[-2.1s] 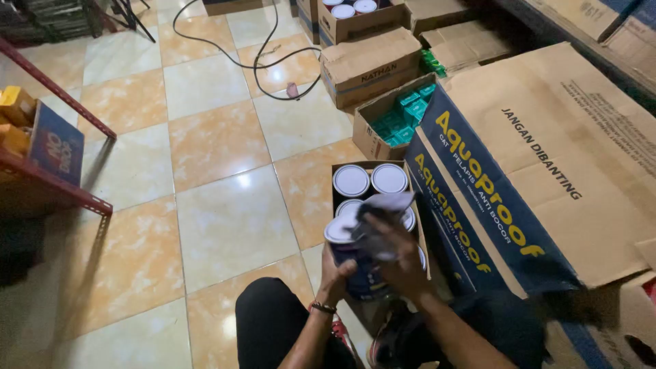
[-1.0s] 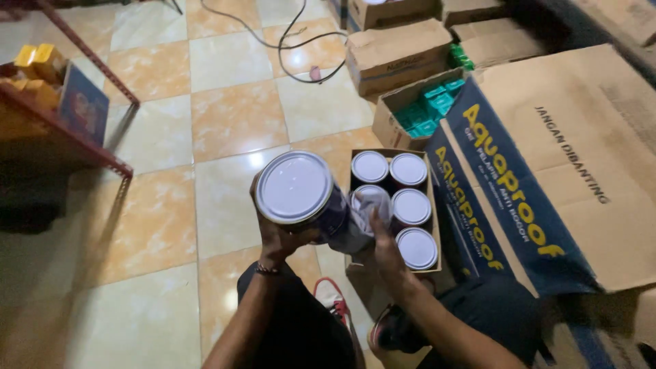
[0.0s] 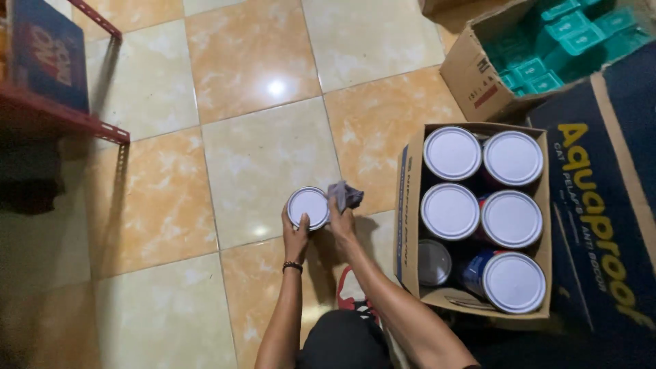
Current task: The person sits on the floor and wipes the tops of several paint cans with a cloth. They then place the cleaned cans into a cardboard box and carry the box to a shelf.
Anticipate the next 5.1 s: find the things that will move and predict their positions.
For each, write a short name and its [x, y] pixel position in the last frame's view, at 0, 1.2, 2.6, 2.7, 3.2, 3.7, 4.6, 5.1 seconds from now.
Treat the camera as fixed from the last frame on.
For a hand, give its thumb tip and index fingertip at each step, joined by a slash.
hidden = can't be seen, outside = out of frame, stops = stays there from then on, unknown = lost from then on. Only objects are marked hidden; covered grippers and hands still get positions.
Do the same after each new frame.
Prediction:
grey cloth: [345, 196] [459, 216] [563, 337] outside [578, 275] [516, 297] [560, 307] [468, 312]
blue paint can with white lid: [450, 213] [443, 229] [504, 321] [532, 321] [485, 298] [433, 266] [517, 366] [405, 277]
left hand: [306, 210]/[287, 198] [437, 276]/[428, 249] outside/[494, 287] outside/[500, 292] [506, 368]/[471, 278] [430, 308]/[408, 250] outside/[519, 316] [426, 345]/[367, 254]
right hand: [333, 189]/[335, 200] [434, 252]/[449, 198] outside/[527, 349] outside [570, 269]/[542, 262] [549, 294]/[521, 264] [550, 355]/[549, 340] [537, 281]/[426, 256]

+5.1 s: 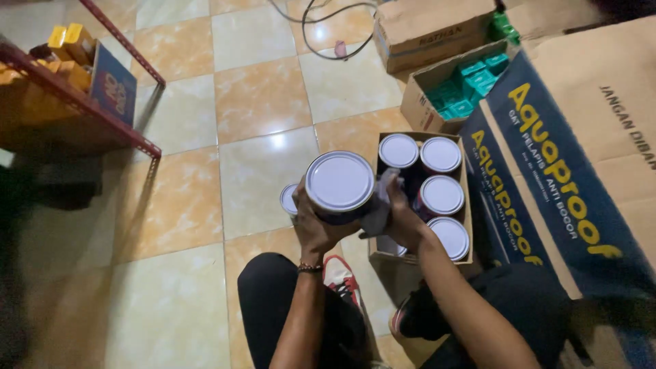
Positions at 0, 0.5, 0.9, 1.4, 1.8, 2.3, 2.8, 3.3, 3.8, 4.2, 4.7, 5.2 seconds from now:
grey cloth: [381, 205] [357, 213] [358, 202] [384, 177] [463, 220] [462, 222] [428, 210] [422, 191] [423, 190] [407, 228] [416, 211] [397, 217]
blue paint can with white lid: [342, 190] [333, 212] [335, 205] [331, 196] stops
blue paint can with white lid: [446, 240] [446, 240] [446, 240] [446, 240] [438, 237] [441, 238] [421, 229] [405, 226] [413, 230] [395, 234] [373, 214] [343, 195]
left hand: [358, 226]/[318, 177] [324, 208]/[316, 209] [328, 209]/[317, 203] [344, 188]/[340, 186] [426, 254]/[421, 234] [429, 263]/[429, 239] [436, 249]/[411, 194] [411, 253]/[392, 201] [418, 268]/[395, 205] [405, 257]/[390, 207] [379, 243]/[359, 207] [352, 214]/[331, 199]
right hand: [399, 161]/[359, 186] [349, 205]/[352, 201] [344, 208]/[350, 198] [374, 182]/[373, 172] [426, 255]/[445, 219] [427, 254]/[451, 214] [424, 232]/[426, 201] [414, 202]/[409, 184] [427, 196]/[416, 184] [404, 223]/[390, 206] [426, 206]/[398, 188] [407, 209]/[394, 212]

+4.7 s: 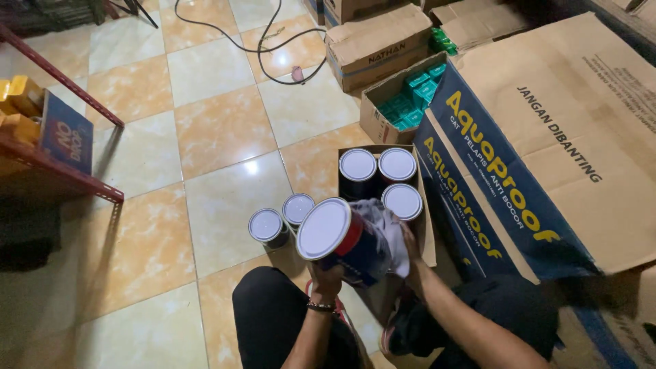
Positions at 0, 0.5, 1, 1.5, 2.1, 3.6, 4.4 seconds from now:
grey cloth: [386, 234] [370, 239] [389, 260] [346, 231] [302, 266] [402, 217] [388, 212]
blue paint can with white lid: [343, 241] [313, 223] [319, 227] [296, 228] [283, 280] [277, 263] [277, 263]
blue paint can with white lid: [402, 203] [402, 203] [402, 203] [402, 203] [402, 203] [404, 225] [384, 238]
left hand: [354, 269]/[330, 234] [325, 241]/[303, 227] [343, 250]/[296, 227] [317, 263]/[260, 210] [274, 273]/[267, 270] [395, 251]/[390, 234] [396, 255]/[377, 212]
right hand: [396, 228]/[367, 210] [379, 230]/[367, 234] [375, 253]/[375, 255] [341, 201]/[324, 200] [296, 254]/[295, 270] [388, 241]/[404, 198] [376, 229]/[373, 219]

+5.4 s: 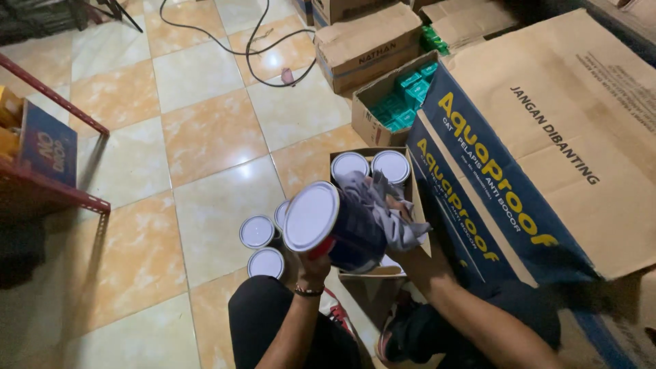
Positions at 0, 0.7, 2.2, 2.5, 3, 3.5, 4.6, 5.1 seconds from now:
grey cloth: [387, 207] [376, 275] [299, 268] [322, 278] [322, 273] [351, 232] [374, 175] [398, 180]
blue paint can with white lid: [334, 225] [338, 223] [278, 263] [307, 265] [303, 268] [299, 244] stops
blue paint can with white lid: [350, 168] [350, 168] [350, 168] [350, 168] [350, 168] [350, 168] [355, 175] [338, 230]
left hand: [361, 248]/[323, 190] [336, 222]/[289, 186] [272, 261]/[268, 266] [308, 270]/[292, 263] [308, 278]/[300, 277] [290, 218]/[286, 219] [377, 201]/[334, 178] [358, 250]/[316, 204]
right hand: [390, 232]/[388, 214] [392, 218]/[381, 224] [295, 258]/[299, 270] [312, 265]/[318, 270] [313, 270]/[327, 272] [341, 215]/[355, 204] [363, 161]/[377, 155] [398, 164]/[399, 152]

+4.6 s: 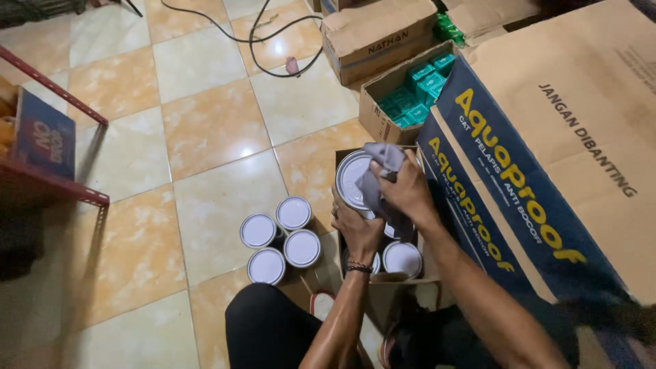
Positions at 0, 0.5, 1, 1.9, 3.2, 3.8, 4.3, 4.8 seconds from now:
grey cloth: [383, 182] [415, 194] [354, 243] [374, 298] [220, 292] [384, 220] [398, 210] [397, 211]
blue paint can with white lid: [361, 182] [344, 249] [363, 282] [319, 255] [217, 271] [222, 254] stops
left hand: [386, 211]/[337, 185] [367, 273]/[317, 220] [375, 309]/[343, 254] [328, 283]/[282, 265] [216, 268]/[205, 272] [258, 191]/[248, 197] [389, 160]/[381, 162] [398, 178]/[372, 155]
right hand: [371, 167]/[386, 160] [416, 175]/[416, 160] [351, 261]/[351, 228] [378, 289]/[357, 283] [202, 265]/[224, 271] [366, 194]/[381, 199] [408, 161]/[407, 183] [401, 157]/[408, 172]

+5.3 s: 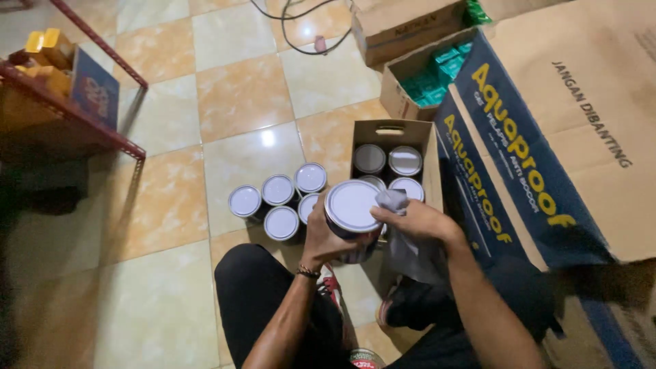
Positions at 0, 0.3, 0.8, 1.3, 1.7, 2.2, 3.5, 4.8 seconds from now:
grey cloth: [408, 238] [380, 213] [374, 219] [346, 246] [326, 257] [247, 193] [366, 205] [370, 241]
blue paint can with white lid: [355, 214] [352, 239] [365, 250] [365, 245] [354, 235] [228, 238] [244, 256] [244, 256]
left hand: [371, 236]/[342, 185] [365, 265]/[337, 214] [376, 286]/[352, 221] [379, 278]/[354, 220] [350, 251]/[328, 214] [240, 262]/[179, 213] [224, 241]/[216, 242] [385, 282]/[379, 274]
right hand: [368, 204]/[387, 210] [381, 233]/[367, 191] [357, 247]/[358, 207] [343, 274]/[337, 244] [327, 280]/[316, 264] [243, 195]/[238, 189] [355, 205]/[362, 204] [367, 260]/[379, 228]

